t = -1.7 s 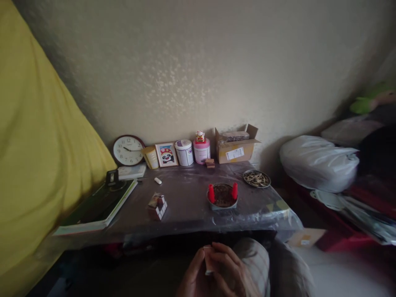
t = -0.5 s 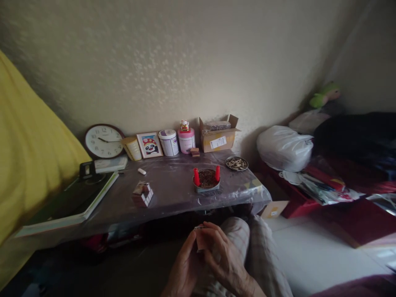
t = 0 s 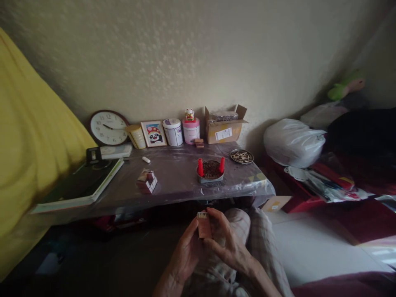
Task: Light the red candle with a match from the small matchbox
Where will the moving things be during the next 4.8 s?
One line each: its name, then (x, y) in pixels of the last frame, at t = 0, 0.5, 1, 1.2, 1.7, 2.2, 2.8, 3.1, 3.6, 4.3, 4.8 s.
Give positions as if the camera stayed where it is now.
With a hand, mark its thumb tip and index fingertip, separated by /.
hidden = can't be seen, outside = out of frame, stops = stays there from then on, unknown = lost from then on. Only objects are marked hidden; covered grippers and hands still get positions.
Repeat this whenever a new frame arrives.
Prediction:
small brown matchbox: (204, 226) (201, 234) (200, 239) (200, 239) (198, 236) (201, 238) (200, 234) (195, 228) stops
left hand: (198, 219)/(205, 214) (199, 222)/(205, 222) (200, 225)/(206, 229) (200, 225)/(206, 231) (196, 222)/(205, 216) (199, 223)/(207, 219) (198, 220)/(206, 217) (194, 216)/(199, 211) (191, 216)/(195, 213) (191, 216)/(195, 218) (191, 216)/(195, 219)
right hand: (209, 236)/(207, 212) (209, 220)/(203, 222) (209, 226)/(206, 231) (209, 227)/(208, 233) (215, 222)/(213, 227) (212, 221)/(209, 226) (210, 214)/(210, 215) (213, 216)/(209, 214) (196, 238)/(197, 217) (197, 240)/(196, 221) (199, 236)/(197, 222)

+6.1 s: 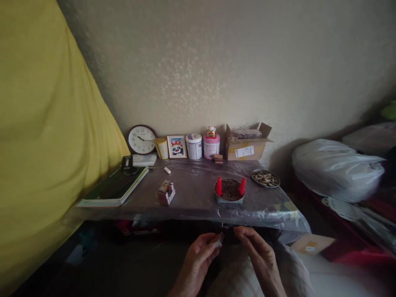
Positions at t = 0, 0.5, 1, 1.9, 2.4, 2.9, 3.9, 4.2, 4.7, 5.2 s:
small brown matchbox: (219, 241) (218, 228) (216, 219) (216, 215) (217, 212) (217, 214) (205, 213) (203, 215) stops
wooden matchstick: (231, 230) hidden hidden hidden (224, 208) (226, 211) (240, 196) (242, 194) (240, 192) (236, 191)
left hand: (212, 242)/(216, 236) (214, 229)/(217, 225) (214, 221)/(217, 215) (214, 216)/(216, 212) (213, 213)/(216, 211) (214, 210)/(216, 210) (202, 213)/(204, 214) stops
right hand: (239, 237)/(237, 233) (229, 231)/(222, 226) (227, 222)/(221, 221) (228, 216)/(224, 215) (231, 214)/(227, 213) (234, 216)/(229, 212) (247, 198)/(245, 200) (248, 196)/(245, 198) (246, 194)/(244, 196) (241, 192)/(240, 193)

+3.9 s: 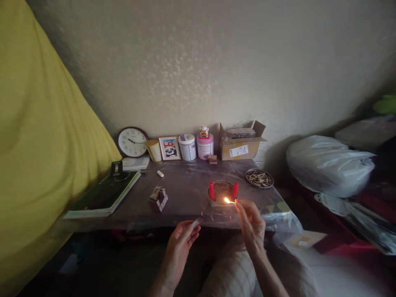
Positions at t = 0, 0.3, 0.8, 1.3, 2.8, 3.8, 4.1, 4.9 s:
small brown matchbox: (196, 223) (193, 225) (193, 226) (192, 227) (192, 229) (190, 229) (190, 229) (193, 230)
wooden matchstick: (231, 202) (233, 200) (231, 199) (227, 198) (218, 185) (214, 183) (215, 184) (223, 181)
right hand: (238, 205)/(236, 206) (239, 203)/(237, 204) (237, 201)/(235, 202) (232, 200)/(232, 200) (224, 185)/(222, 188) (219, 184)/(218, 185) (220, 184)/(218, 185) (230, 182)/(226, 185)

